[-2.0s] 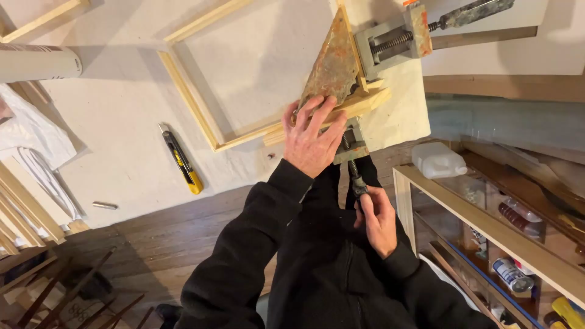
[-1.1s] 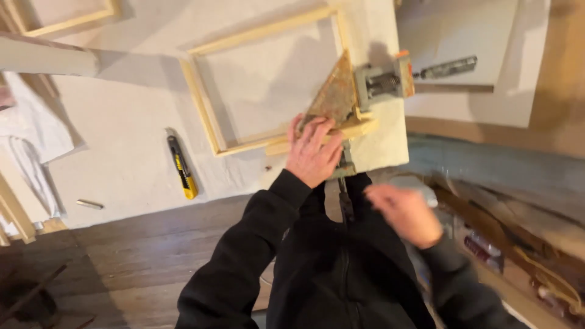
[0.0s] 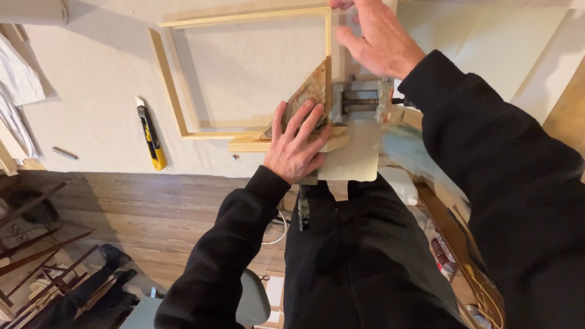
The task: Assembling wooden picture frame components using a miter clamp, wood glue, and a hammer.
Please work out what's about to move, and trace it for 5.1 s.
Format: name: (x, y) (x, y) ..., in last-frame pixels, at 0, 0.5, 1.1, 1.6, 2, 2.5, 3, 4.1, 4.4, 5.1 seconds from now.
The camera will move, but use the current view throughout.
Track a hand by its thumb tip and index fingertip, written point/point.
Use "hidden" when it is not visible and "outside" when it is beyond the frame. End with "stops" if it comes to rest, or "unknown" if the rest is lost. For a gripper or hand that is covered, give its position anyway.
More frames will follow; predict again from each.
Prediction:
black clamp screw handle: (409, 102) (428, 102) (427, 102) (427, 105) (428, 95) (409, 98) (421, 97) hidden hidden hidden
L-shaped wooden frame half: (184, 136) (184, 136) (184, 136) (184, 136) (184, 136) (184, 136) (184, 136) (184, 136) (143, 89) (166, 90)
mitered wooden spacer strip: (261, 145) (261, 145) (261, 145) (261, 145) (261, 145) (261, 145) (261, 145) (275, 109) (274, 108) (264, 107)
left hand: (319, 158)/(327, 129) (319, 156)/(329, 127) (318, 157)/(327, 128) (316, 156)/(325, 128) (315, 155)/(322, 126) (311, 156)/(319, 131) (302, 146)/(313, 122) (228, 96)/(238, 69) (219, 100)/(232, 93) (223, 99)/(233, 92)
right hand: (341, 26)/(339, 2) (432, 125)/(439, 95) (429, 116)/(434, 93) (431, 116)/(435, 93) (433, 84)/(424, 92) (409, 95)/(426, 98) (343, 187)/(342, 190) (263, 133)/(312, 115) (262, 132)/(312, 116) (269, 132)/(297, 118)

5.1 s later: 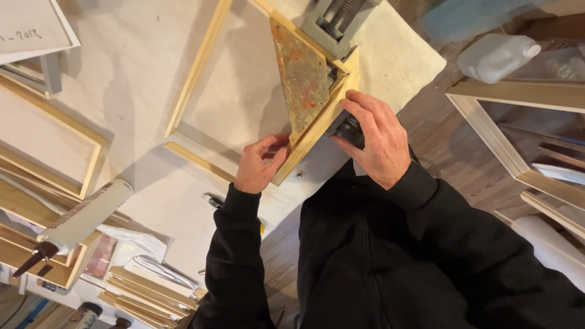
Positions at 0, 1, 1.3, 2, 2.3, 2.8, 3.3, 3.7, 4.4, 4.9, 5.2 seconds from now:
black clamp screw handle: (448, 182) (448, 182) (448, 182) (448, 182) (448, 182) (448, 182) (448, 182) (448, 182) (448, 182) (434, 174) (428, 171)
L-shaped wooden frame half: (226, 4) (226, 4) (226, 4) outside outside outside outside outside outside outside outside
mitered wooden spacer strip: (320, 123) (315, 124) (305, 125) stops
right hand: (338, 137)/(345, 100) (339, 140)/(347, 105) (356, 95)/(373, 69) (349, 76)/(360, 70) (349, 74)/(360, 68) (359, 89)/(374, 73) (381, 73)/(382, 81) (350, 74)/(376, 60) (365, 90)/(373, 74) (348, 73)/(367, 59) (349, 73)/(368, 53)

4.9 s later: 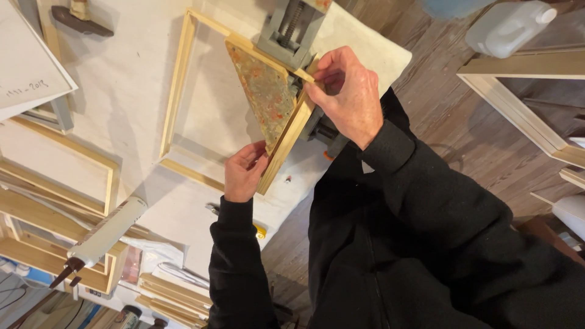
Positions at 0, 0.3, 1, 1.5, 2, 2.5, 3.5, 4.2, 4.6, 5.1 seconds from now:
black clamp screw handle: (378, 158) (381, 160) (387, 163) (389, 167) (377, 166) (377, 164) hidden (352, 229) stops
L-shaped wooden frame half: (224, 188) (225, 189) (224, 186) (221, 186) (223, 185) (254, 213) stops
left hand: (268, 155)/(268, 142) (268, 156)/(267, 141) (268, 154)/(268, 139) (267, 156)/(266, 142) (267, 157)/(267, 143) (264, 152)/(256, 136) (429, 171)/(384, 116) (406, 273)/(387, 215) (370, 328)/(349, 266) outside/(324, 290)
right hand: (307, 84)/(323, 69) (310, 83)/(325, 62) (384, 176)/(390, 153) (395, 153)/(385, 171) (359, 165)/(380, 162) (366, 171)/(378, 171) (547, 117)/(384, 139) (413, 303)/(274, 261) outside/(281, 312) outside/(273, 305)

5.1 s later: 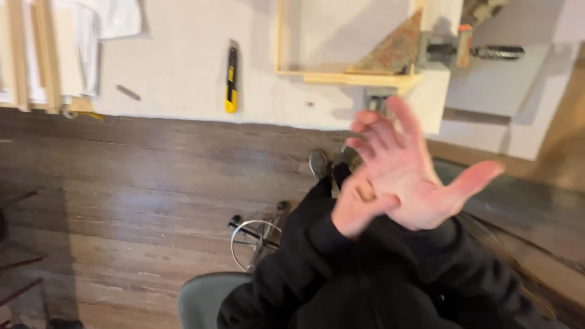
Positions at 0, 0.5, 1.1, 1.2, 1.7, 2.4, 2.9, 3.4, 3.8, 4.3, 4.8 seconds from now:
small metal nail: hidden hidden hidden hidden (321, 132) (320, 134) (325, 139) (332, 143) (333, 142) (338, 140) (414, 92)
left hand: (391, 191)/(394, 144) (324, 107)/(327, 90) (312, 96)/(312, 92) (316, 101)/(315, 96) (317, 138)/(323, 129) (316, 141)/(318, 128) (321, 144)/(321, 134) (324, 145)/(327, 137) (327, 144)/(331, 139) (329, 141)/(334, 136) (300, 102)/(298, 99)
right hand: (509, 173)/(396, 100) (368, 198)/(350, 144) (335, 160)/(333, 150) (344, 158)/(346, 163) (328, 140)/(320, 123) (328, 141)/(323, 128) (333, 147)/(328, 133) (339, 146)/(337, 131) (341, 146)/(336, 131) (345, 144)/(344, 133) (418, 97)/(419, 94)

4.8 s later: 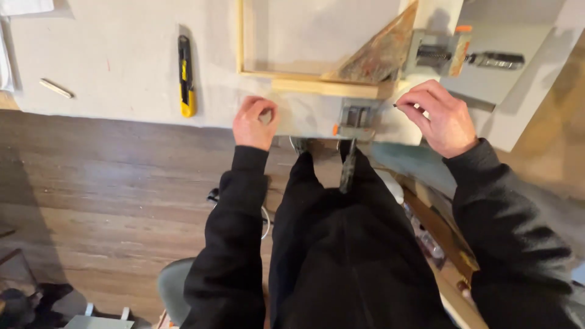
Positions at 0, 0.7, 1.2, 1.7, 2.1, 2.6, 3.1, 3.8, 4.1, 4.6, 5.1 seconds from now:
wooden-handled hammer: hidden hidden hidden hidden (457, 114) (449, 122) (436, 124) (438, 122) (441, 121) (457, 118) (440, 115)
small metal nail: (396, 105) (389, 90) hidden hidden hidden hidden hidden hidden hidden hidden hidden
left hand: (275, 110)/(273, 107) (388, 99)/(390, 93) (392, 100)/(393, 97) (386, 97)/(386, 97) (393, 95)/(392, 95) (393, 92)/(390, 94) (390, 94)/(387, 90) (390, 91)/(386, 86) (390, 88)/(387, 88) (383, 86)/(382, 81) (380, 84)/(391, 33)
right hand: (400, 112)/(401, 108) (412, 87)/(399, 85) unknown

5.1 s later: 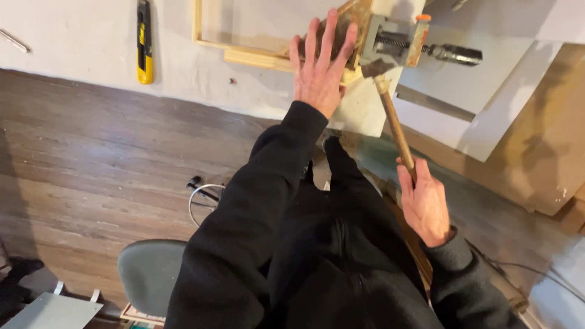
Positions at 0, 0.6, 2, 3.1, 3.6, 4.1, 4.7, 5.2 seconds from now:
black clamp screw handle: (456, 55) (456, 55) (456, 55) (456, 55) (456, 55) (415, 69) (425, 65) (431, 66)
wooden-handled hammer: (391, 116) (389, 115) (379, 111) outside hidden hidden hidden hidden
left hand: (342, 81)/(348, 21) (334, 78)/(347, 21) (333, 71)/(346, 22) (355, 128)/(339, 68) (308, 166)/(295, 177) (301, 163)/(295, 175) (292, 172)/(280, 166) (295, 175)/(278, 168)
right hand: (401, 170)/(402, 159) (396, 160)/(401, 154) (394, 156)/(400, 154) (485, 13)/(492, 4) (427, 82)/(423, 82) (408, 87)/(424, 84) (436, 76)/(426, 94) (443, 70)/(429, 88)

